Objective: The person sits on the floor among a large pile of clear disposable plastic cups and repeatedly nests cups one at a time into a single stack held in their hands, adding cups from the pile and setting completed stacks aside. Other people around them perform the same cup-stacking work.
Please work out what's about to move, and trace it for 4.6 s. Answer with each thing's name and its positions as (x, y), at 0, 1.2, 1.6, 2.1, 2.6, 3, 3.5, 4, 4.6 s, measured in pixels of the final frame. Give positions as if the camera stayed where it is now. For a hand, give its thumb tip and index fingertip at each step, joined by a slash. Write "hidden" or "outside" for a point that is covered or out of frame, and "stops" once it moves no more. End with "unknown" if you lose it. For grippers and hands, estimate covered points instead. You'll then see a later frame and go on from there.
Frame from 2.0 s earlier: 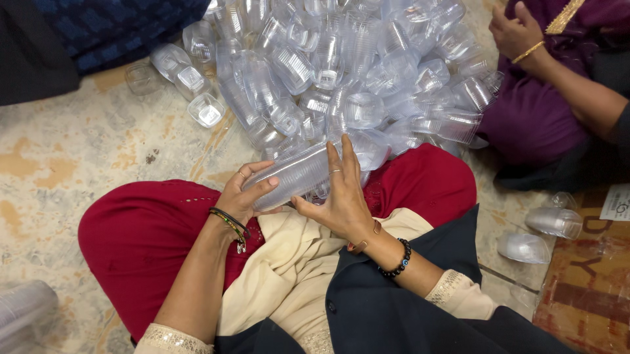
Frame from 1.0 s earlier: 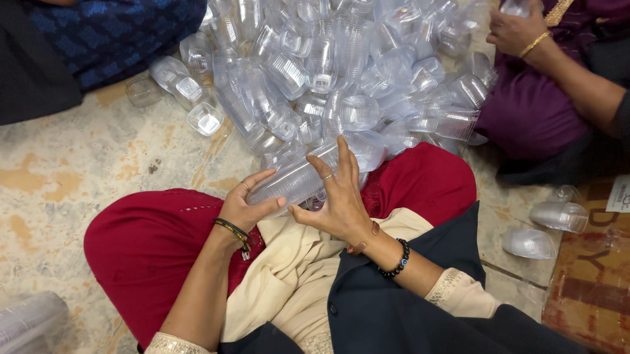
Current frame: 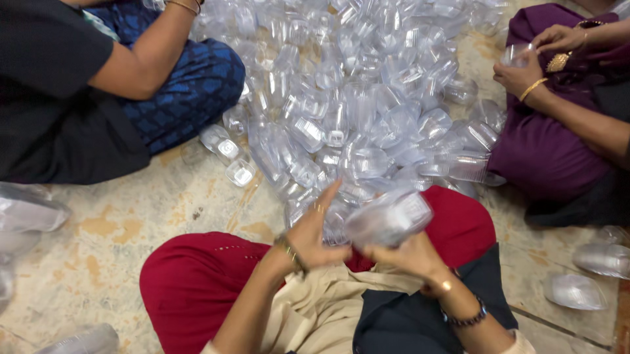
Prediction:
long stack of clear plastic cups: (268, 153) (268, 153) (268, 153) (266, 145) (289, 182) (313, 210) (304, 231) (309, 228) (344, 238)
short stack of clear plastic cups: hidden (321, 157) (371, 197) (374, 209) (358, 212) (359, 230) (353, 264) hidden hidden
left hand: (344, 252)/(332, 183) (90, 291)/(51, 300) (236, 176)/(212, 168) (287, 155)/(250, 126) (295, 176)/(256, 167) (315, 206)/(267, 196) (304, 237)/(249, 215) (301, 233)/(253, 227) (323, 267)/(294, 213)
right hand: (364, 250)/(366, 208) (332, 153)/(326, 140) (380, 194)/(371, 179) (384, 203)/(372, 189) (369, 211)/(366, 188) (369, 221)/(373, 193) (369, 264)/(362, 228) (350, 300)/(371, 232) (411, 247)/(404, 201)

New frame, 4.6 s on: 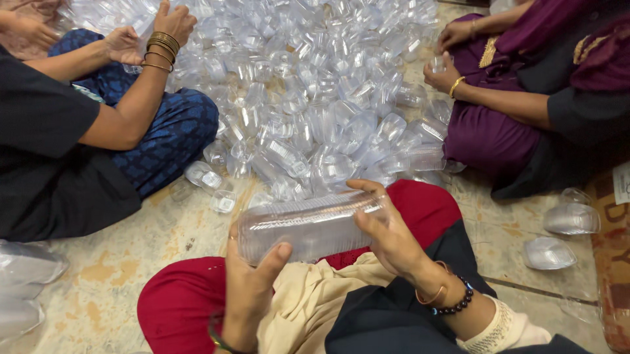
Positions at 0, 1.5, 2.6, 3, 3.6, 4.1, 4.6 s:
long stack of clear plastic cups: (310, 227) (315, 247) (308, 255) (300, 248) (289, 250) (300, 248) (301, 249)
left hand: (286, 245)/(260, 209) (255, 248)/(303, 251) (292, 276)/(282, 251) (289, 274)/(272, 249) (278, 267)/(264, 249) (287, 264)/(275, 248) (288, 264)/(275, 248)
right hand: (356, 216)/(351, 184) (339, 227)/(337, 207) (343, 217)/(329, 212) (331, 238)/(331, 231) (333, 239)/(327, 220) (341, 231)/(335, 215) (341, 236)/(336, 216)

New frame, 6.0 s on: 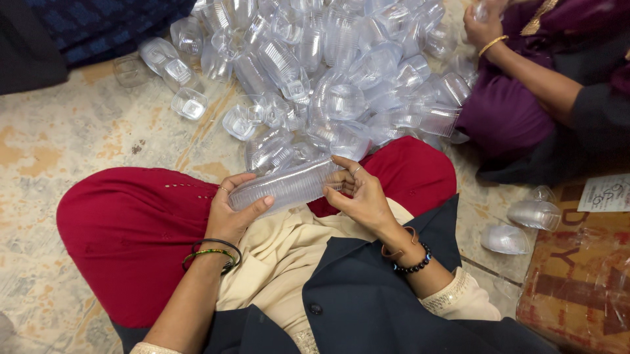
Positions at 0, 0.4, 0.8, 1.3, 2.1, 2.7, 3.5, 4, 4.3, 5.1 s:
right hand: (327, 192)/(333, 158) (323, 193)/(333, 158) (318, 193)/(332, 156) (313, 194)/(334, 155) (306, 195)/(335, 152) (298, 198)/(335, 150) (293, 200)/(322, 148) (291, 203)/(312, 157) (291, 204)/(308, 158) (284, 207)/(302, 159)

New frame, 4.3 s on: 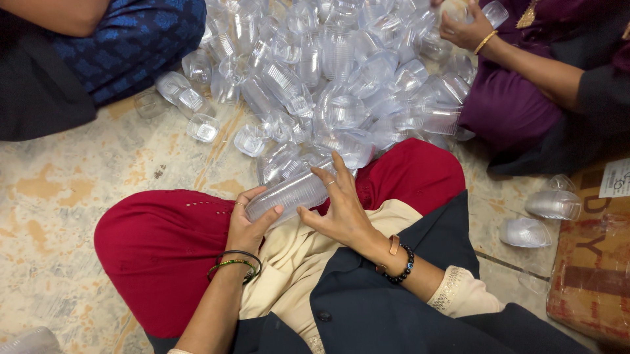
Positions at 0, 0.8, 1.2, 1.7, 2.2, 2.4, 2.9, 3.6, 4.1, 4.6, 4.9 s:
long stack of clear plastic cups: (291, 195) (292, 194) (294, 195) (294, 195) (293, 198) (292, 199) (326, 188) (315, 204) (18, 332) hidden hidden
left hand: (280, 209)/(265, 189) (277, 207)/(266, 189) (278, 207)/(267, 189) (280, 209)/(267, 190) (281, 216)/(268, 192) (282, 214)/(272, 191) (305, 191)/(289, 159) (296, 252)/(263, 183) (88, 259)/(31, 251) (82, 217)/(56, 225) (109, 140)/(79, 133)
right hand: (302, 212)/(314, 168) (296, 216)/(308, 169) (296, 216)/(306, 171) (293, 222)/(305, 173) (294, 221)/(304, 172) (306, 227)/(308, 172) (337, 209)/(347, 158) (309, 240)/(313, 172) (234, 200)/(231, 157) (191, 115)/(191, 84) (155, 91)/(150, 60)

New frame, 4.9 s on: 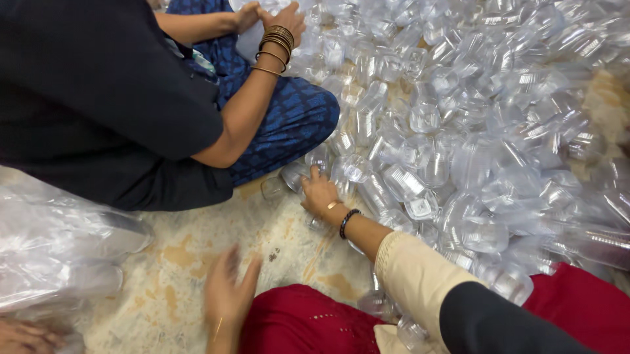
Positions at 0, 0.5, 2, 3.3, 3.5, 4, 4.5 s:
clear plastic cup: (275, 188) (269, 195) (265, 205) hidden hidden hidden hidden
small stack of clear plastic cups: (295, 176) (295, 176) (266, 204) outside outside outside outside
short stack of clear plastic cups: (318, 158) (318, 158) (313, 171) outside outside (504, 348) (551, 353)
left hand: (261, 254)/(236, 239) (305, 190)/(283, 177) (243, 195)/(247, 195) outside/(494, 337) outside outside outside
right hand: (295, 197)/(296, 170) (326, 213)/(321, 190) (289, 186)/(314, 143) outside/(521, 345) outside outside outside

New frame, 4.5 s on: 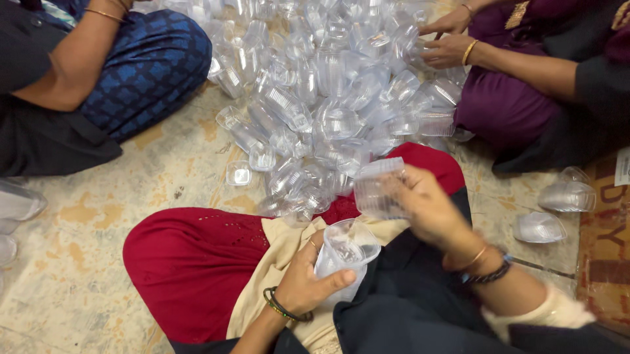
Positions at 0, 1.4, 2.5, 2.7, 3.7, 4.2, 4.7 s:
small stack of clear plastic cups: (344, 261) (347, 252) (310, 220) (304, 224) (265, 266) (251, 255) (253, 250)
short stack of clear plastic cups: (381, 189) (355, 238) hidden hidden hidden hidden hidden
left hand: (350, 275)/(345, 231) (360, 265)/(340, 225) (314, 235)/(289, 206) (308, 239)/(275, 220) (238, 253)/(263, 229) (215, 245)/(255, 229) (219, 239)/(249, 222)
right hand: (381, 182)/(365, 185) (348, 234)/(341, 218) (328, 224)/(324, 183) (319, 228)/(314, 190) (238, 181)/(235, 152) (244, 171)/(230, 134) (232, 174)/(215, 150)

